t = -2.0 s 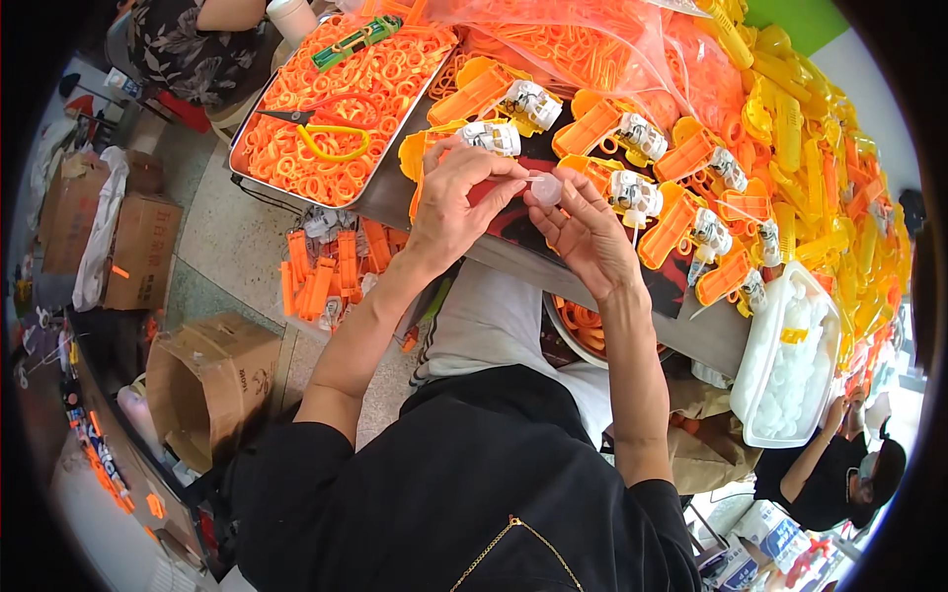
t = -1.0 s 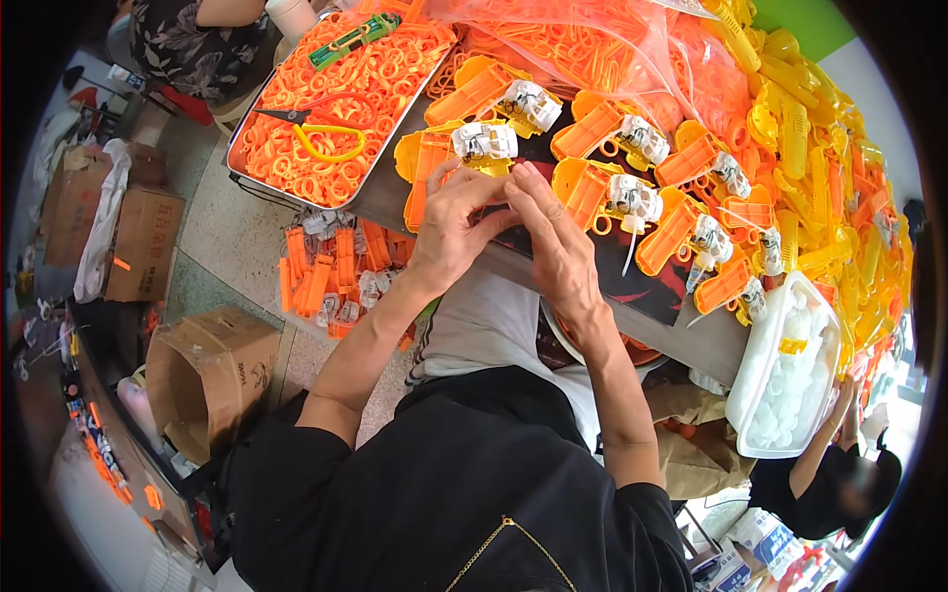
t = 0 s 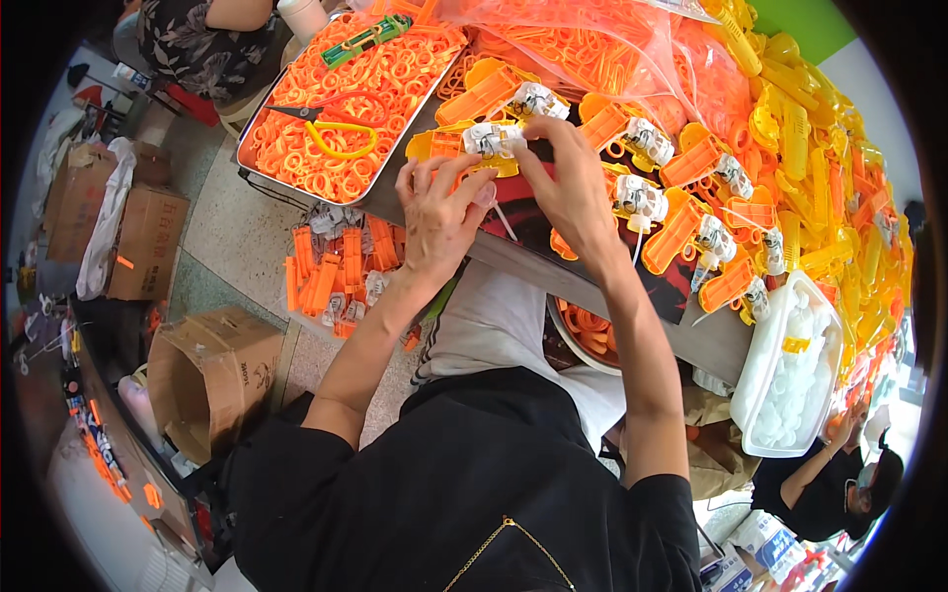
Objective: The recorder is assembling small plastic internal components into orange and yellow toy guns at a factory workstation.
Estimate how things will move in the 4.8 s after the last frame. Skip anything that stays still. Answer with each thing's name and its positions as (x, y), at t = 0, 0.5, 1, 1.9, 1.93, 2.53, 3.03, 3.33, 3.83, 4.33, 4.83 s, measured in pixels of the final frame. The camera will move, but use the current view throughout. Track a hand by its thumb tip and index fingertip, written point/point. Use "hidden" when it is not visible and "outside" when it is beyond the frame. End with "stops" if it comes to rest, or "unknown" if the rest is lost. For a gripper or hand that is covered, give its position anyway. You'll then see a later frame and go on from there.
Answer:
orange and yellow toy gun: (462, 145) (464, 161) (472, 171) (473, 163) (473, 166) (473, 166) (475, 177) (485, 142) (498, 91) stops
orange and yellow toy gun: (504, 90) (504, 90) (504, 90) (504, 90) (504, 90) (504, 90) (493, 80) (483, 94) (489, 166) (485, 156) (485, 156)
white plastic cap: (484, 194) (484, 212) (504, 204) (519, 204) (520, 205) (511, 201) (513, 207) (521, 172) (532, 118) stops
left hand: (486, 200)/(490, 176) (477, 219)/(485, 188) (495, 223)/(506, 197) (494, 215)/(523, 205) (495, 215)/(522, 205) (471, 228)/(489, 196) (451, 246)/(483, 207) (473, 159)/(499, 129) (398, 255)/(416, 231) (419, 238)/(457, 226) (447, 223)/(455, 215)
right hand: (518, 154)/(532, 134) (508, 166)/(512, 136) (515, 178)/(519, 150) (514, 177)/(515, 155) (514, 177)/(516, 154) (503, 175)/(517, 151) (517, 111)/(532, 76) (520, 131)/(529, 88) (505, 201)/(505, 147) (751, 362)/(753, 350) (805, 363)/(807, 361)

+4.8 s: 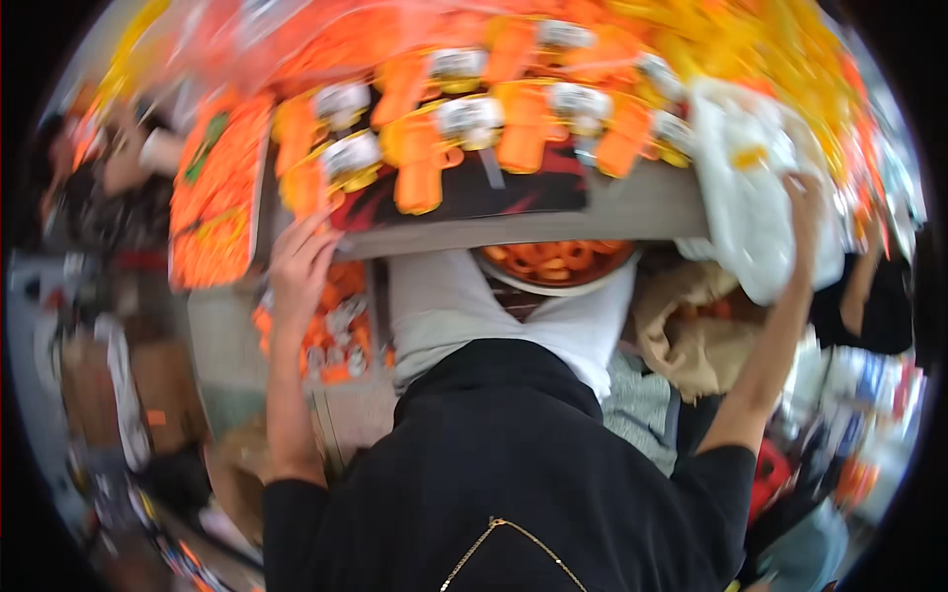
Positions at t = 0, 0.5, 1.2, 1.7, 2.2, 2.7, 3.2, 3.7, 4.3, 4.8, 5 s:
white plastic cap: hidden (393, 166) (396, 158) (377, 191) (366, 199) (356, 207) (345, 201) (366, 180) stops
left hand: (326, 246)/(327, 237) (339, 183)/(335, 171) (363, 173)/(353, 167) (374, 208)/(353, 181) (364, 212)/(351, 181) (352, 217)/(338, 194) (343, 217)/(334, 196) (352, 196)/(360, 177) (357, 210)/(363, 187) (345, 204)/(341, 183) (346, 201)/(343, 182)
right hand: (779, 171)/(782, 168) (400, 157)/(383, 145) (397, 129)/(380, 162) (366, 192)/(376, 177) (363, 212)/(362, 196) (340, 153)/(351, 126) (344, 163)/(354, 139) stops

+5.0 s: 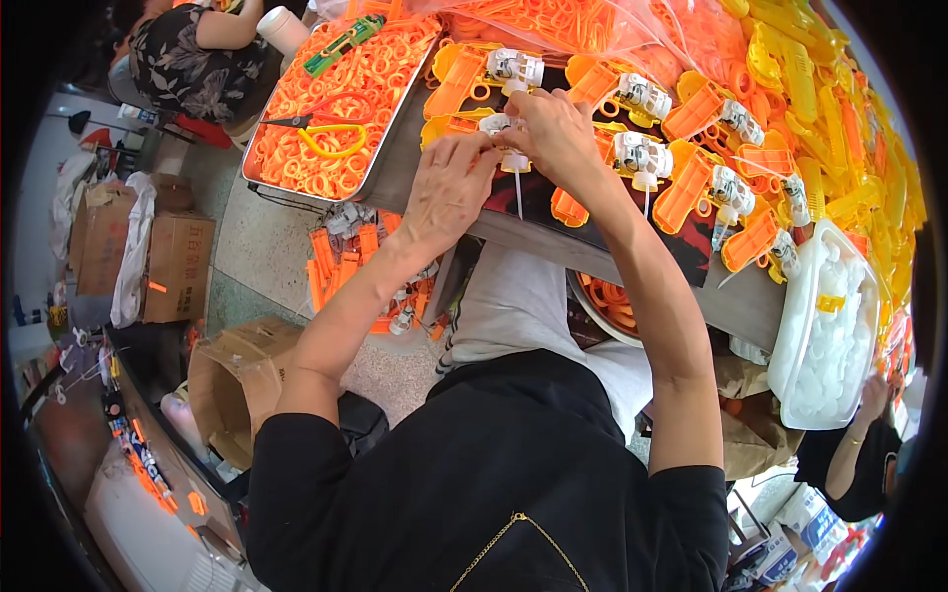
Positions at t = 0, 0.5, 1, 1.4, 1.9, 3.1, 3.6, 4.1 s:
orange and yellow toy gun: (471, 129) (470, 133) (453, 138) (447, 139) stops
orange and yellow toy gun: (609, 151) (609, 151) (609, 151) (609, 151) (597, 175) (606, 155) stops
white plastic cap: (515, 161) (515, 161) (462, 158) (468, 170) hidden hidden hidden hidden
left hand: (490, 171)/(498, 151) (485, 170)/(492, 152) (443, 144)/(463, 114) (451, 154)/(469, 130) (563, 126)/(591, 119) (590, 118)/(589, 109) (607, 97)/(607, 91) (648, 92)/(648, 82)
right hand: (498, 135)/(515, 112) (541, 156)/(522, 105) (493, 162)/(494, 87) (514, 184)/(513, 124) (566, 221)/(584, 168) (839, 278)/(842, 280) (831, 198)/(820, 186) (682, 100)/(655, 91)

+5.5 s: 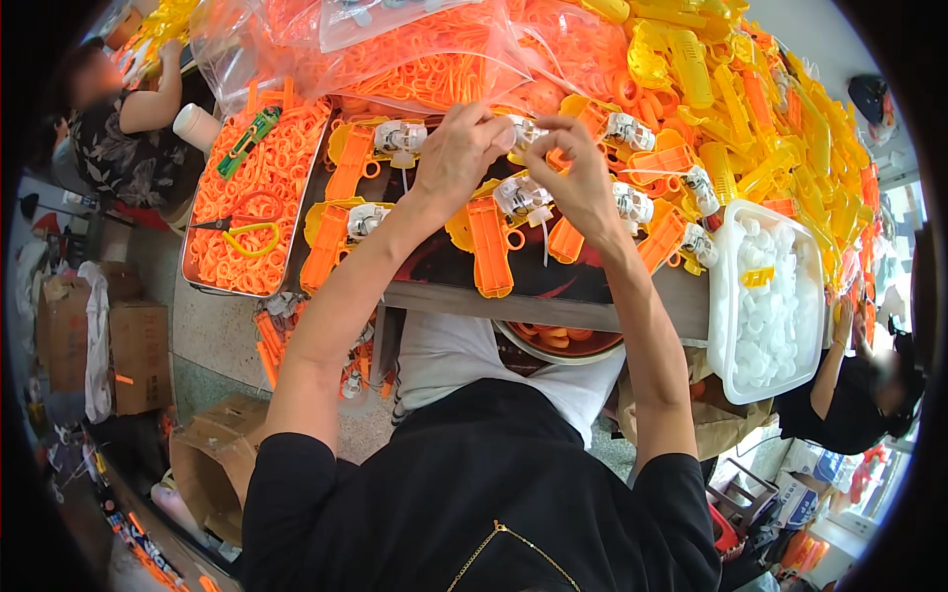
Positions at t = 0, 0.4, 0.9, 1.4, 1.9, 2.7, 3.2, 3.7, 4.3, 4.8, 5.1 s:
white plastic cap: (505, 138) (490, 163) (523, 149) (533, 148) (533, 151) (520, 155) stops
left hand: (507, 141)/(507, 127) (492, 179)/(499, 158) (520, 155)/(529, 137) (509, 162)/(537, 159) (519, 159)/(535, 159) (502, 145)/(508, 136) (521, 159)/(532, 146) (513, 157)/(520, 144) (510, 158)/(518, 145) (515, 162)/(529, 157) (521, 161)/(524, 158)
right hand: (532, 151)/(538, 146) (509, 132)/(533, 112) (523, 137)/(523, 116) (526, 136)/(524, 116) (525, 133)/(525, 114) (518, 138)/(524, 117) (519, 135)/(521, 117) (518, 134)/(523, 117) (515, 136)/(524, 117) (521, 136)/(524, 115) (524, 137)/(523, 118)

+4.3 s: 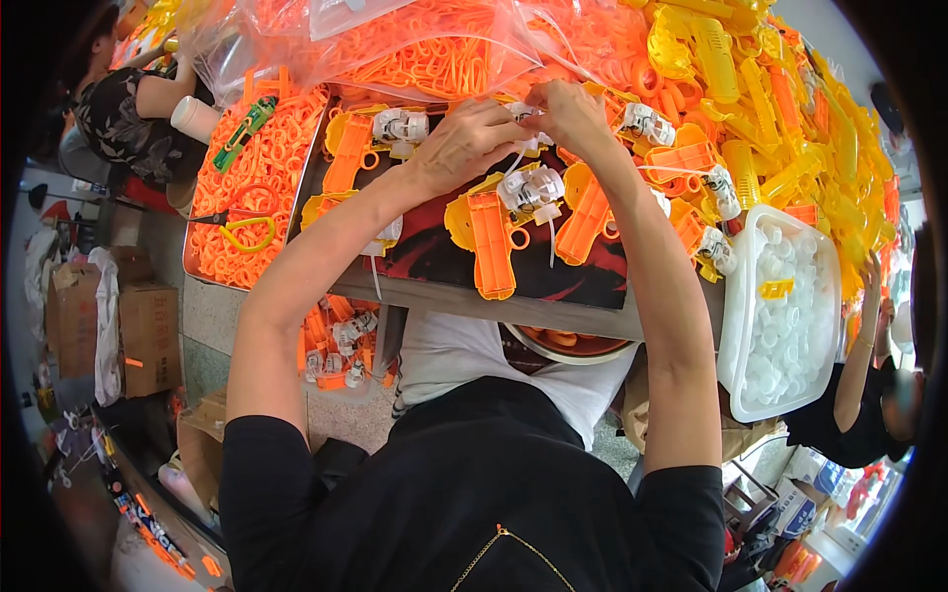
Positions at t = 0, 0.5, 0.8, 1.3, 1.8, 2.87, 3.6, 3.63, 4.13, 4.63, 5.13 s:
white plastic cap: hidden hidden hidden hidden hidden hidden hidden hidden (801, 295) (744, 203) (736, 198)
left hand: (518, 148)/(528, 134) (524, 152)/(539, 148) (530, 151)/(533, 148) (519, 151)/(532, 143) (492, 149)/(509, 135) (511, 191)/(532, 174) (628, 177)/(629, 158) (630, 176)/(630, 159) (708, 164)/(705, 154) (732, 183)/(737, 176) (724, 186)/(730, 179)
right hand: (526, 123)/(536, 103) (532, 123)/(536, 101) (535, 125)/(535, 104) (529, 127)/(538, 105) (525, 128)/(536, 103) (550, 243)/(562, 214) (795, 344)/(797, 338) (794, 336)/(796, 331) (796, 305)/(794, 303) (759, 216)/(748, 188) (752, 210)/(741, 185)

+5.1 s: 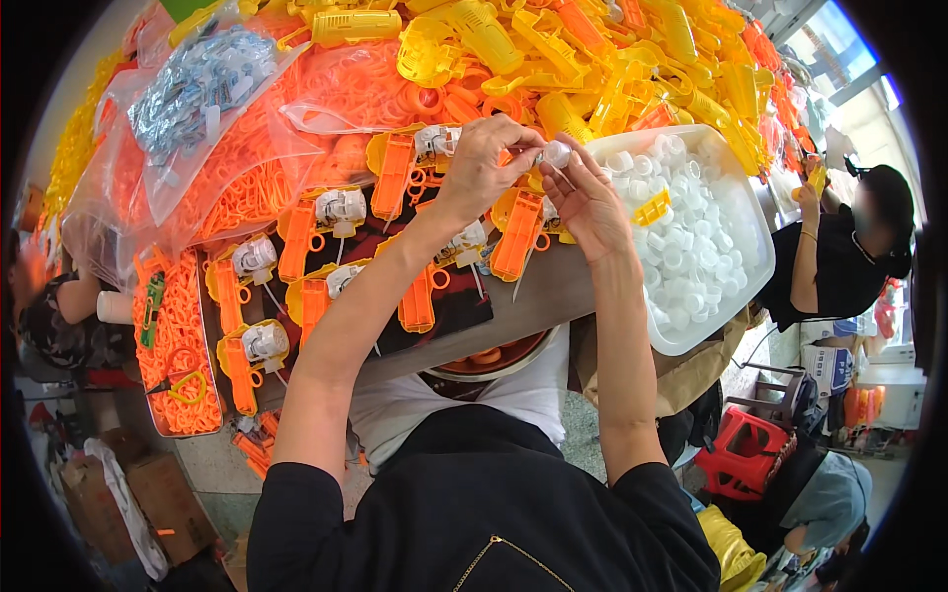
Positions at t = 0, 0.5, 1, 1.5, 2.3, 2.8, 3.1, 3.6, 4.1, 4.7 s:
white plastic cap: (555, 154) (553, 155) (531, 128) (538, 136) (536, 164) (536, 169) stops
left hand: (533, 152)/(536, 142) (542, 158)/(540, 142) (543, 143)/(535, 115) (539, 145)/(540, 122) (530, 172)/(535, 159) (525, 174)/(541, 163) (523, 172)/(549, 168) (522, 176)/(549, 175) (521, 174)/(538, 164) (503, 169)/(522, 162)
right hand: (576, 155)/(557, 138) (568, 152)/(556, 135) (537, 129)/(544, 121) (548, 148)/(557, 141) (537, 158)/(550, 148) (532, 158)/(542, 144) (535, 157)/(541, 144) (536, 157)/(542, 142) (532, 153)/(541, 144) (529, 151)/(543, 139)

